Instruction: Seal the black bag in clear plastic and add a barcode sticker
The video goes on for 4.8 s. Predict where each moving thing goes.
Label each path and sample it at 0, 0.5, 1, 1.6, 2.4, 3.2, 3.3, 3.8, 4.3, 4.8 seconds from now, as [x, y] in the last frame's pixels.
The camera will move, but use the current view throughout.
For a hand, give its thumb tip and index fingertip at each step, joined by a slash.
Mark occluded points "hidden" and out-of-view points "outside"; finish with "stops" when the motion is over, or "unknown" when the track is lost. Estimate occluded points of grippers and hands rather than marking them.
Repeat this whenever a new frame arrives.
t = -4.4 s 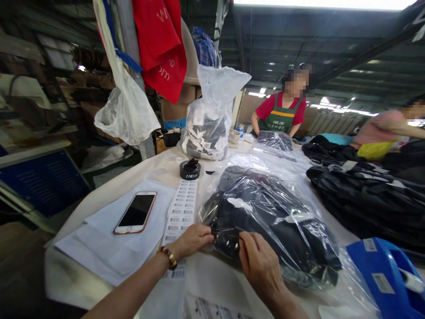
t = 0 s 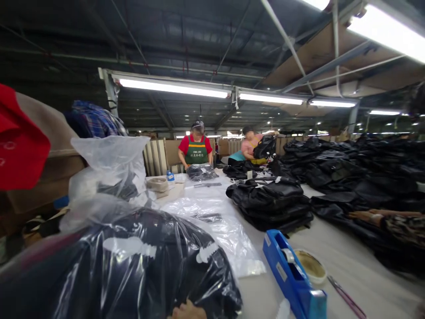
black bag in clear plastic: hidden [169, 303] [166, 312] [160, 299] stops

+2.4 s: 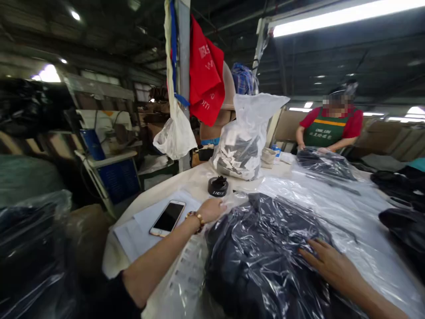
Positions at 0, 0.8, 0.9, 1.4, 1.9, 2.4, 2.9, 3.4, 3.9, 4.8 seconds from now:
strip of barcode labels: [186, 270] [189, 253] [186, 258] [188, 250] [190, 246] [193, 244] [196, 244] [197, 243] [196, 225] [196, 225]
small barcode sticker: hidden hidden hidden hidden hidden hidden hidden [184, 264] [168, 306] [220, 270]
left hand: [227, 210]/[226, 211] outside/[167, 309] [165, 317]/[170, 312] [163, 299]/[174, 286] [173, 287]/[177, 278] [173, 287]/[178, 273] [173, 290]/[179, 272] [169, 288]/[172, 274] [156, 281]/[156, 273] [219, 265]/[212, 277]
right hand: [301, 253]/[297, 243] [171, 313]/[169, 288] [175, 307]/[175, 286] [175, 289]/[172, 270] [175, 274]/[175, 271] [179, 266]/[177, 270] [178, 266]/[178, 270] [183, 267]/[184, 267] [177, 307]/[178, 294] [257, 312]/[248, 310]

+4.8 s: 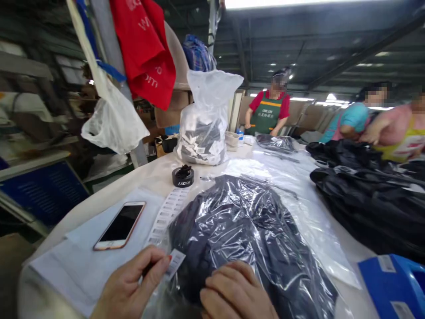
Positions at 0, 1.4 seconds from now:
small barcode sticker: [175, 263] [248, 195]
left hand: [171, 260]/[167, 273] [251, 197]/[246, 198]
right hand: [208, 292]/[200, 295] [229, 229]/[224, 213]

